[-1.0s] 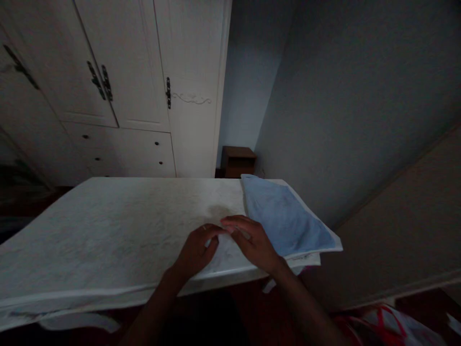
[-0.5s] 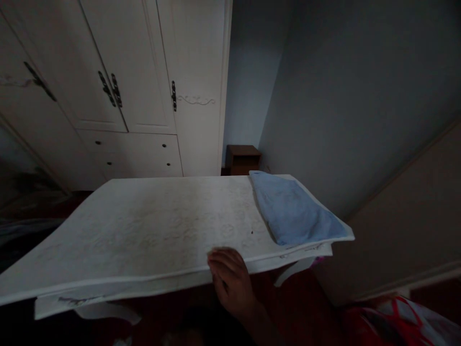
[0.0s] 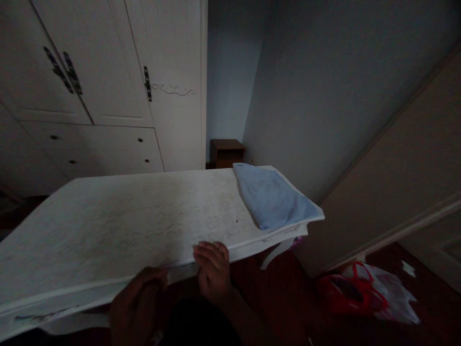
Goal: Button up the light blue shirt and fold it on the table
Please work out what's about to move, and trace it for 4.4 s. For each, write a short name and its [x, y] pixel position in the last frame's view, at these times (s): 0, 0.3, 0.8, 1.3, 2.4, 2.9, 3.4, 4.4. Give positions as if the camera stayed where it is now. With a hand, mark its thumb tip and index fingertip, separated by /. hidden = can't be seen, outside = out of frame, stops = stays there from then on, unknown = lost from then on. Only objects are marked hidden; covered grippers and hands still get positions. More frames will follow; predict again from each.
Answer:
left hand: [154, 277]/[168, 278] [166, 237]/[171, 241] [161, 247]/[163, 244] [160, 243]/[164, 252] [162, 244]/[166, 255] [165, 242]/[167, 254] [167, 233]/[171, 238] [160, 240]/[171, 237]
right hand: [205, 266]/[192, 258] [204, 268]/[192, 258] [201, 268]/[191, 257] [209, 242]/[204, 246] [209, 235]/[213, 245] [209, 236]/[212, 245] [252, 233]/[254, 239] [280, 180]/[279, 181]

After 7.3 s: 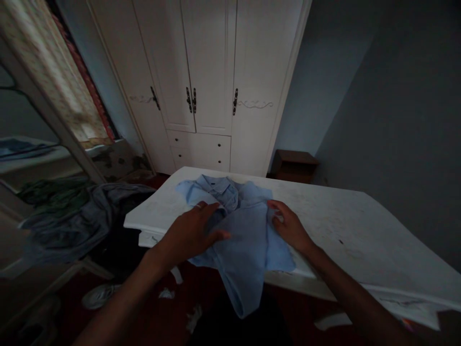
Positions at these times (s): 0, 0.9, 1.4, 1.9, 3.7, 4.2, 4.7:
light blue shirt: [236, 231] [244, 235] [222, 237] [215, 235] [236, 240] [240, 241] [241, 238]
left hand: [227, 236]/[222, 212] [224, 225]/[216, 214] [144, 233]/[147, 230] [193, 247]/[189, 217] [192, 162]/[190, 165] [153, 204]/[150, 200] [177, 239]/[165, 220]
right hand: [272, 219]/[263, 201] [301, 244]/[289, 238] [256, 222]/[239, 215] [240, 222]/[231, 223] [264, 217]/[255, 199] [215, 212]/[213, 184] [246, 191]/[237, 189]

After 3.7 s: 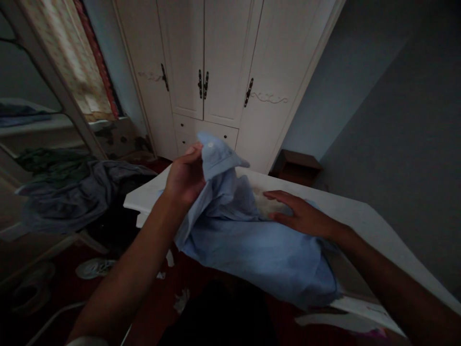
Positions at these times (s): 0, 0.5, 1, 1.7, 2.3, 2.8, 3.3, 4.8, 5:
light blue shirt: [241, 235] [243, 237] [247, 234] [249, 233] [249, 232] [242, 230] [254, 230] [245, 225] [245, 226]
left hand: [203, 149]/[202, 151] [157, 187]/[154, 183] [180, 227]/[168, 205] [136, 265]/[129, 259] [216, 222]/[220, 214] unknown
right hand: [270, 215]/[261, 196] [219, 204]/[220, 175] [254, 187]/[245, 183] [271, 195]/[262, 189] [267, 204]/[258, 201] [300, 190]/[299, 188] unknown

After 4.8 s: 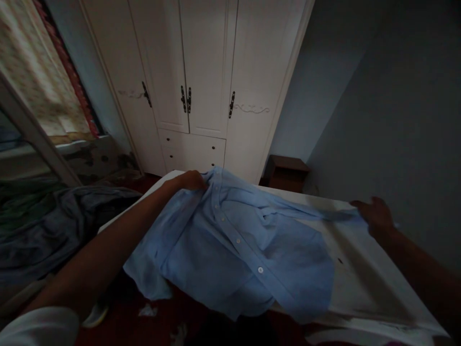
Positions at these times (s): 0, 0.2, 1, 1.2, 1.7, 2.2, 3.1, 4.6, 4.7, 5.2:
light blue shirt: [241, 245] [241, 246] [234, 251] stops
left hand: [208, 182]/[203, 184] [214, 175]/[212, 167] [226, 196]/[227, 193] [228, 200]/[228, 198] [228, 207]/[230, 204] [234, 207]/[231, 205] [233, 205]/[232, 203] [230, 203]/[230, 203] [229, 203]/[230, 203] [234, 205]/[230, 200]

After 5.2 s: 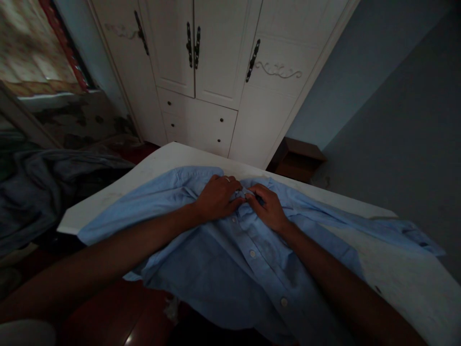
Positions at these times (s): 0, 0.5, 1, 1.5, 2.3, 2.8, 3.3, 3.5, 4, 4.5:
left hand: [246, 200]/[241, 191] [238, 198]/[242, 196] [247, 199]/[242, 191] [242, 197]/[243, 193] [237, 193]/[240, 193] [241, 200]/[243, 199] [243, 186]/[239, 191] [241, 182]/[236, 188] [240, 190]/[236, 194] [238, 193]/[237, 198]
right hand: [246, 195]/[244, 198] [247, 199]/[241, 198] [247, 197]/[242, 199] [246, 195]/[244, 199] [255, 186]/[255, 192] [253, 186]/[255, 181] [240, 194]/[243, 198] [245, 191]/[241, 193] [245, 190]/[242, 190] [243, 194]/[241, 197]

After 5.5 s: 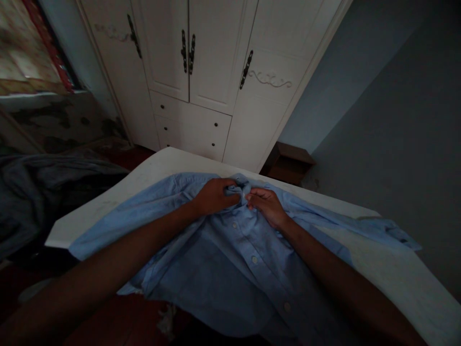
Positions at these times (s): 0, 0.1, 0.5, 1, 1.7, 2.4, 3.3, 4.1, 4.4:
left hand: [238, 196]/[239, 195] [239, 196]/[240, 191] [244, 201]/[242, 198] [240, 195]/[239, 193] [239, 197]/[244, 186] [234, 200]/[240, 199] [239, 198]/[237, 201] [240, 199]/[238, 204] [240, 200]/[239, 204]
right hand: [246, 197]/[248, 202] [246, 197]/[247, 202] [245, 198]/[246, 205] [250, 192]/[253, 200] [263, 179]/[263, 184] [262, 176]/[262, 180] [241, 200]/[241, 200] [246, 200]/[245, 202] [246, 201]/[246, 201]

